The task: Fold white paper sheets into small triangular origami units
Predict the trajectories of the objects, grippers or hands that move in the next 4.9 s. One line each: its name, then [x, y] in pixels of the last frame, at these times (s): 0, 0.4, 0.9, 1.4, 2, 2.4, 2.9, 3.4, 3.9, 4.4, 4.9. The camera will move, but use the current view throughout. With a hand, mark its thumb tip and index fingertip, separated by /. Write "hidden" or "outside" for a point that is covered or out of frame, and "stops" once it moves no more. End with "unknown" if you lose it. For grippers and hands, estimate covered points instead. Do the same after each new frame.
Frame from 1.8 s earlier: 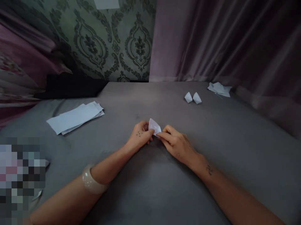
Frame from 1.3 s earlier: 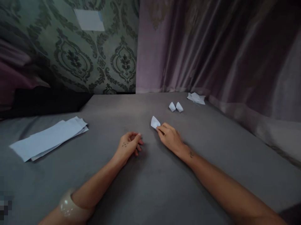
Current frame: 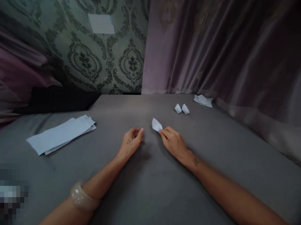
folded white origami unit: [157, 125] [170, 111] [170, 108] stops
left hand: [145, 130]/[144, 133] [144, 132]/[143, 134] [143, 133]/[143, 134] [144, 133]/[143, 134] [143, 133]/[144, 134] [143, 134]/[144, 135] [143, 135]/[144, 135] [134, 131]/[136, 130] [134, 132]/[137, 131] [134, 132]/[138, 131] [117, 129]/[120, 128]
right hand: [162, 133]/[158, 134] [173, 115]/[171, 115] [173, 112]/[172, 110] [171, 112]/[170, 110] [172, 112]/[171, 109] [159, 132]/[157, 128] [157, 144]/[154, 140] [158, 142]/[154, 140] stops

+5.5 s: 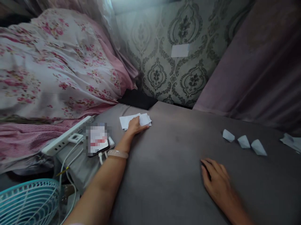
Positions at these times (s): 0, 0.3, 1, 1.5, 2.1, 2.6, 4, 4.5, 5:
white paper sheet: [140, 120] [141, 119] [153, 110] [199, 164] [204, 169] [195, 163] [194, 159] [193, 160] [195, 158]
left hand: [148, 126]/[141, 119] [147, 124]/[141, 119] [148, 110]/[150, 110] [193, 148]/[195, 151] [186, 157]/[197, 161] [185, 167]/[188, 168] [187, 168]/[199, 164] [189, 167]/[188, 156] [191, 165]/[187, 156]
right hand: [202, 168]/[199, 160] [202, 168]/[200, 160] [203, 167]/[199, 161] [219, 162]/[207, 161] [221, 176]/[211, 168] [208, 177]/[200, 171] [205, 172]/[192, 154] [204, 173]/[198, 157] [203, 170]/[198, 157]

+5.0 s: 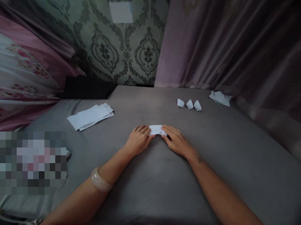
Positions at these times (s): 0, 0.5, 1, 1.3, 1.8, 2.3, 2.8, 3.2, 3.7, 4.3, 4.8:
white paper sheet: [157, 130] [160, 124] [159, 136] [158, 136] [160, 135] [159, 135] [158, 133] stops
left hand: [154, 137]/[152, 130] [153, 127]/[155, 132] [156, 132]/[154, 135] [149, 134]/[151, 126] [151, 138]/[156, 136] [153, 139]/[156, 138] [151, 137]/[155, 137] [153, 135]/[153, 136] [152, 133]/[151, 136] stops
right hand: [164, 136]/[160, 128] [174, 126]/[175, 119] [161, 135]/[160, 134] [163, 135]/[163, 129] [165, 133]/[161, 134] [158, 146]/[157, 134] [164, 141]/[157, 136] [163, 135]/[161, 136] [162, 131]/[165, 137] stops

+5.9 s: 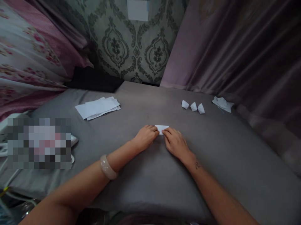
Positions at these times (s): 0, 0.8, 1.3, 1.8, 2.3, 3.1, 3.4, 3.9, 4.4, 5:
white paper sheet: [161, 129] [162, 130] [163, 129] [162, 126] [157, 126] stops
left hand: [155, 136]/[159, 136] [151, 140]/[157, 138] [158, 132]/[156, 129] [155, 135]/[162, 131] [150, 134]/[156, 126] [153, 130]/[154, 133] [152, 129]/[153, 131] [153, 129]/[152, 131] [153, 128]/[151, 131] [152, 128]/[155, 128]
right hand: [166, 136]/[160, 133] [168, 140]/[165, 134] [164, 133]/[164, 122] [168, 130]/[161, 129] [164, 133]/[158, 131] [162, 128]/[159, 130] [162, 127]/[160, 129] [161, 127]/[161, 130] stops

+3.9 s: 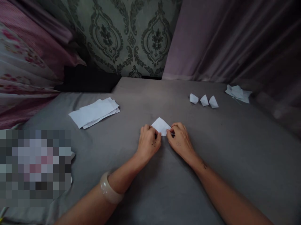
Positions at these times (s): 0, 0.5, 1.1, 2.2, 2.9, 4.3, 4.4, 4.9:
left hand: [159, 133]/[158, 135] [159, 132]/[157, 135] [158, 133]/[162, 131] [154, 127]/[155, 120] [160, 142]/[161, 133] [159, 128]/[158, 130] stops
right hand: [169, 130]/[169, 133] [169, 130]/[169, 133] [169, 130]/[171, 132] [165, 140]/[162, 135] [169, 134]/[161, 133] [175, 143]/[163, 137] [174, 143]/[163, 138] [165, 134]/[161, 136]

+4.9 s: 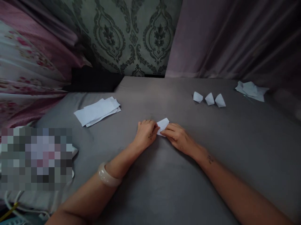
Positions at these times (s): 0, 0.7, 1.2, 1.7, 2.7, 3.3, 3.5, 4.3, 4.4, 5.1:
white paper sheet: [162, 126] [162, 126] [158, 127] [158, 127] [160, 127] [160, 128] [161, 127] [167, 136] [169, 139] [172, 135]
left hand: [158, 127]/[156, 129] [159, 133]/[159, 130] [167, 153]/[161, 136] [153, 128]/[151, 124] [156, 131]/[158, 131] [157, 132]/[153, 138] [156, 129]/[153, 129] [163, 133]/[160, 135] [165, 137]/[162, 139] [164, 139]/[163, 137]
right hand: [164, 134]/[160, 137] [166, 135]/[157, 133] [165, 135]/[158, 134] [163, 134]/[159, 134] [164, 134]/[161, 135] [170, 127]/[165, 126] [168, 124]/[167, 124] [175, 134]/[170, 133] [177, 137]/[172, 136] [184, 139]/[178, 138]

